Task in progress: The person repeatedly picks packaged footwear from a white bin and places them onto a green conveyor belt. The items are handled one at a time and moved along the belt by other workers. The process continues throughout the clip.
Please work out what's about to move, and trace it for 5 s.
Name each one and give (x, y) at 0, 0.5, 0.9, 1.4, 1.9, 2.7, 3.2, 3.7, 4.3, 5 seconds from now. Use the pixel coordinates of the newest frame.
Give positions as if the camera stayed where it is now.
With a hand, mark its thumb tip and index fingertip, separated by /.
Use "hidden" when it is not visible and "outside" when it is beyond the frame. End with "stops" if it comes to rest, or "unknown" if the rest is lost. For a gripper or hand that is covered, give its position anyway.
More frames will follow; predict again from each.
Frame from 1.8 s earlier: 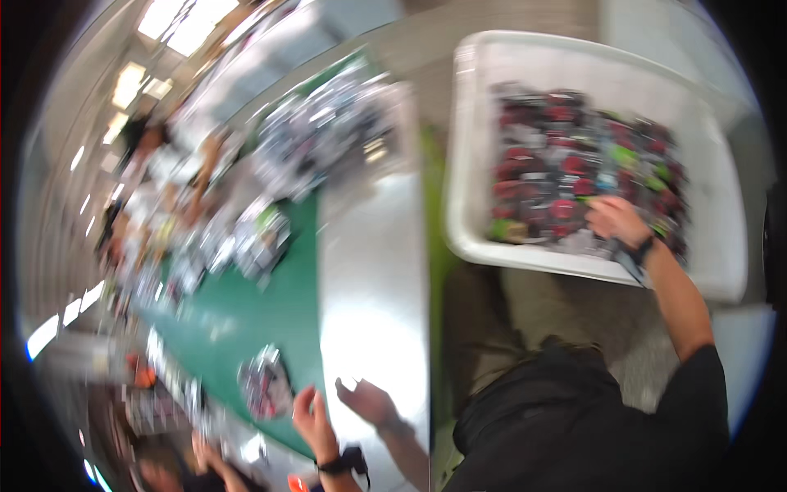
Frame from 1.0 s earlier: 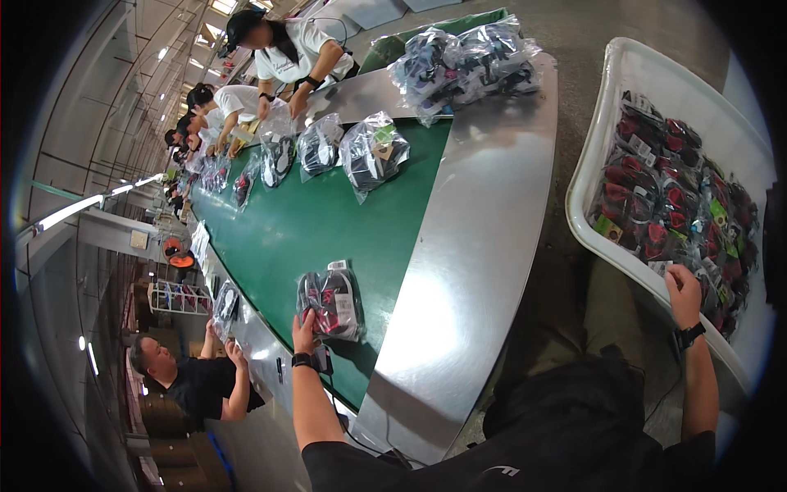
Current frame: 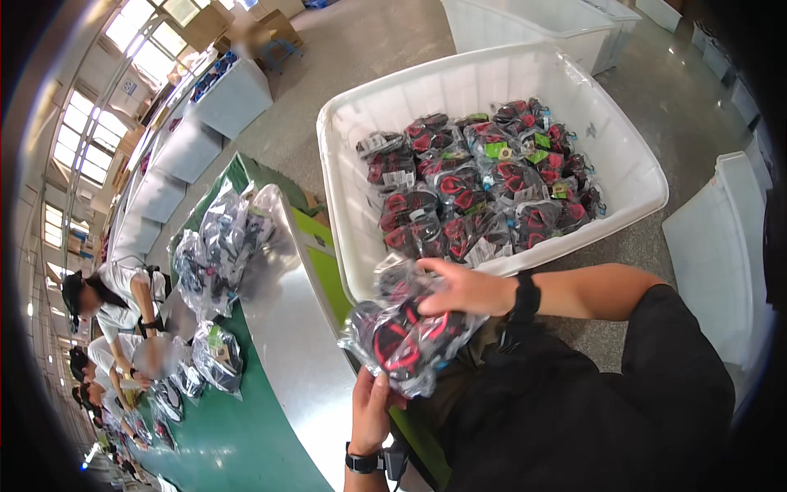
bagged black and red shoes: (406, 330) (465, 100) (478, 117) stops
bagged black and red shoes: (218, 357) (218, 357) (218, 357) (238, 352) (293, 394) (403, 331) (562, 180) (577, 201) hidden hidden
bagged black and red shoes: hidden hidden hidden hidden (241, 489) (241, 489) (241, 489) (241, 489) (241, 489) (267, 472)
left hand: (378, 373)/(385, 358) (312, 403)/(310, 388) (254, 391)/(245, 388) (232, 370)/(239, 375) (266, 424)/(260, 411) (365, 356)/(340, 328) (334, 379)/(327, 364) (308, 404)/(301, 392) (263, 458)/(246, 462) (273, 486)/(281, 479)
right hand: (420, 305)/(412, 275) (488, 92)/(496, 101) (504, 233)/(496, 216) (505, 253)/(501, 236) (498, 249)/(495, 237) (426, 324)/(413, 294) (584, 166)/(577, 173) (574, 211)/(578, 208) (529, 235)/(526, 227) (508, 236)/(503, 230)

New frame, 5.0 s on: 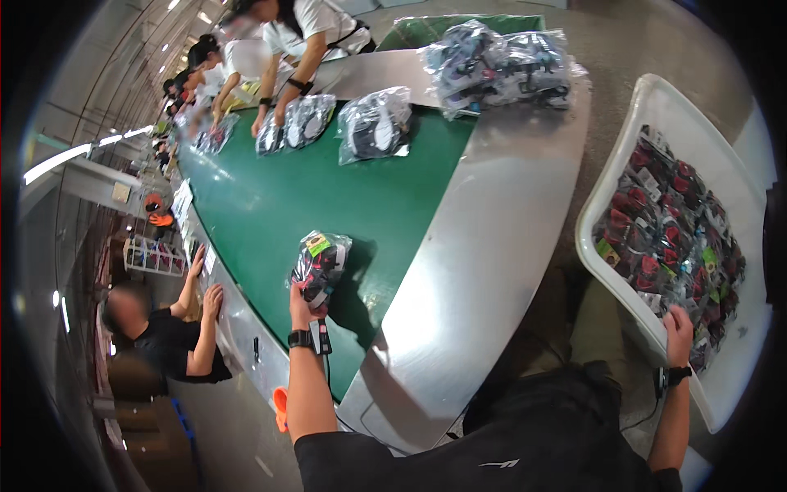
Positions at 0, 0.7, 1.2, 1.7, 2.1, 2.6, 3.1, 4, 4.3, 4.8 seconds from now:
bagged black and red shoes: (320, 267) (617, 297) (721, 307) (713, 324) stops
bagged black and red shoes: (375, 124) (375, 124) (375, 124) (375, 124) (375, 124) (394, 138) (398, 156) (561, 290) (609, 317) (721, 293)
left hand: (300, 278)/(313, 279) (560, 307)/(555, 269) (522, 300)/(523, 275) (458, 283)/(456, 266) (419, 208)/(407, 191) (367, 139)/(368, 154) (384, 187)/(373, 170) (515, 285)/(515, 238) (576, 319)/(571, 272) (537, 313)/(539, 282)
right hand: (670, 316)/(671, 308) (626, 305)/(625, 275) (742, 321)/(736, 315) (688, 322)/(684, 320) (651, 325)/(657, 317) (654, 325)/(659, 321) (656, 323)/(659, 319) (606, 301)/(601, 275) (627, 339)/(633, 297) (740, 303)/(736, 288)

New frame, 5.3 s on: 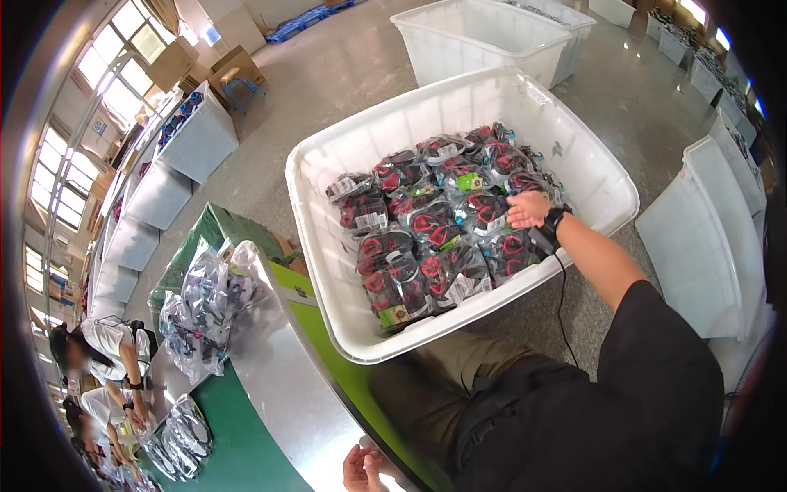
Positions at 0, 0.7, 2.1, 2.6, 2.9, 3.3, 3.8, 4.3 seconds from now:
bagged black and red shoes: (188, 428) (188, 428) (197, 419) (229, 418) (236, 416) (370, 426) (422, 396) (470, 154)
left hand: (370, 457)/(360, 445) (308, 452)/(300, 442) (243, 416)/(217, 420) (223, 425)/(230, 427) (228, 435)/(232, 425) (330, 442)/(323, 424) (390, 424)/(378, 404) (388, 436)/(371, 417)
right hand: (507, 197)/(509, 203) (472, 296)/(470, 288) (490, 277)/(485, 267) (480, 284)/(474, 272) (471, 286)/(466, 276) (396, 391)/(386, 369) (438, 388)/(413, 345) (496, 136)/(486, 141)

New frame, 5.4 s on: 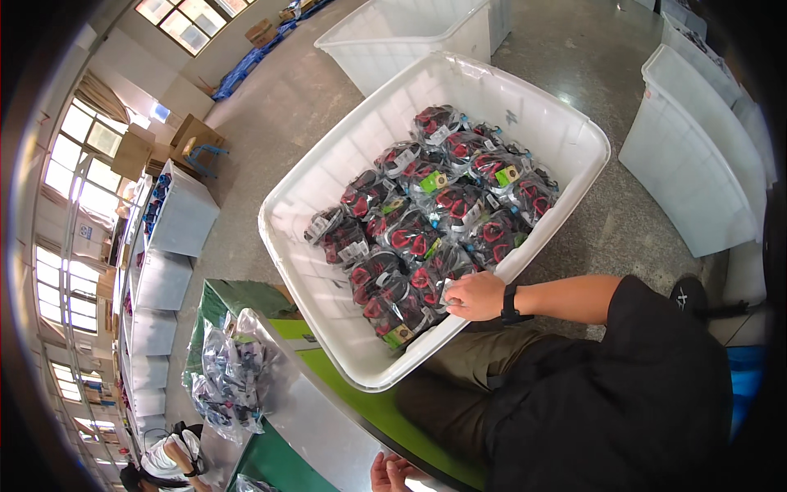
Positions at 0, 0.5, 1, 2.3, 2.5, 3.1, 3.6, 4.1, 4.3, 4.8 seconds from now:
left hand: (391, 462)/(385, 453) (387, 466)/(379, 457) (391, 468)/(384, 461) (394, 469)/(383, 464) (394, 469)/(383, 463) (396, 469)/(385, 463) (395, 469)/(383, 463) (394, 470)/(383, 464) (393, 467)/(382, 460) (369, 465)/(364, 456)
right hand: (451, 310)/(457, 304) (452, 309)/(455, 303) (454, 308)/(456, 302) (454, 308)/(456, 302) (454, 308)/(457, 302) (455, 307)/(457, 301) (454, 307)/(457, 301) (454, 306)/(457, 302) (456, 304)/(457, 300) (461, 286)/(461, 283)

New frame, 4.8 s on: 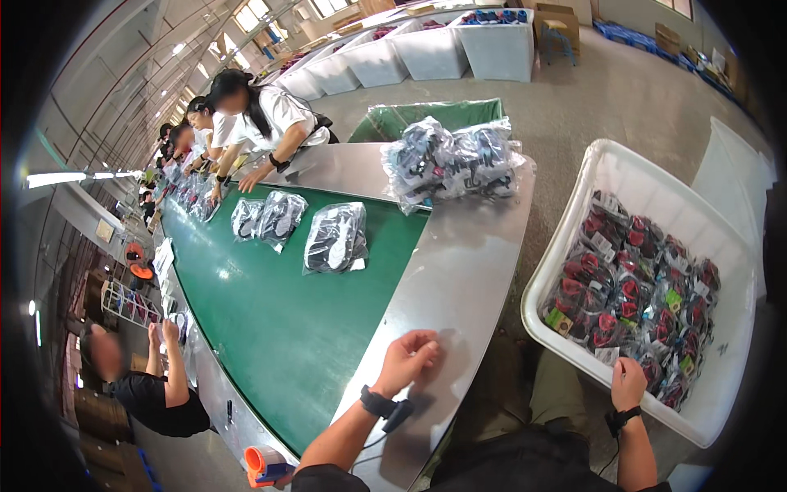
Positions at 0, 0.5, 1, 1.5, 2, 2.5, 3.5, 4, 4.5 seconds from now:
bagged black and red shoes: (336, 237) (341, 238) (349, 242) (396, 311) (418, 315) (574, 369) (690, 360) (691, 392) (692, 396)
left hand: (432, 345)/(435, 335) (335, 258)/(318, 251) (342, 259)/(325, 260) (349, 315)/(347, 299) (387, 323)/(368, 291) (512, 358)/(508, 324) (428, 346)/(422, 331) (416, 344)/(412, 336) (424, 352)/(421, 342)
right hand: (621, 364)/(621, 363) (623, 363)/(623, 365) (624, 364)/(624, 366) (622, 362)/(622, 363) (602, 369)/(607, 358) (526, 416)/(552, 379) (685, 381)/(699, 353) (681, 408)/(688, 404) (639, 385)/(646, 371)

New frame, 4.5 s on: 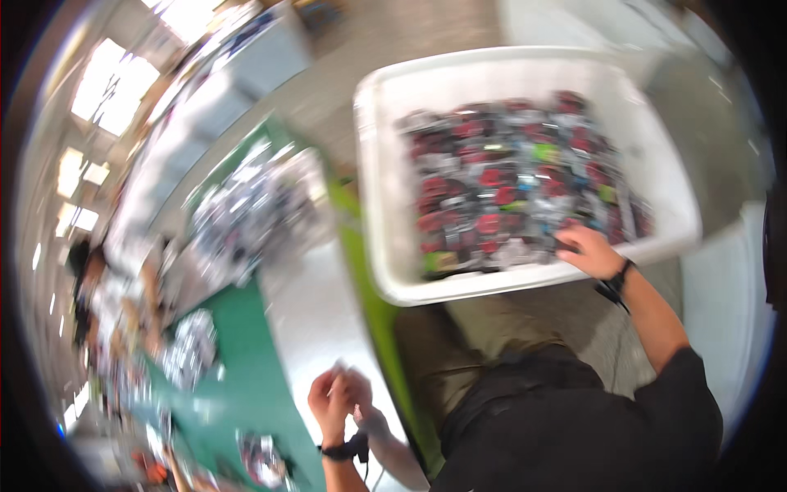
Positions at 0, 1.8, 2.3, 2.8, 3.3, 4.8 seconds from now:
bagged black and red shoes: (263, 460) (321, 365) (412, 330) (568, 171) (623, 162) hidden
left hand: (339, 380)/(333, 373) (296, 394)/(311, 381) (373, 361)/(399, 351) (374, 374)/(371, 361) (358, 389)/(360, 380) (265, 357)/(256, 353)
right hand: (564, 256)/(561, 238) (457, 323)/(443, 305) (422, 374)/(396, 365) (590, 204)/(593, 172) (600, 205)/(607, 186) (483, 274)/(486, 267)

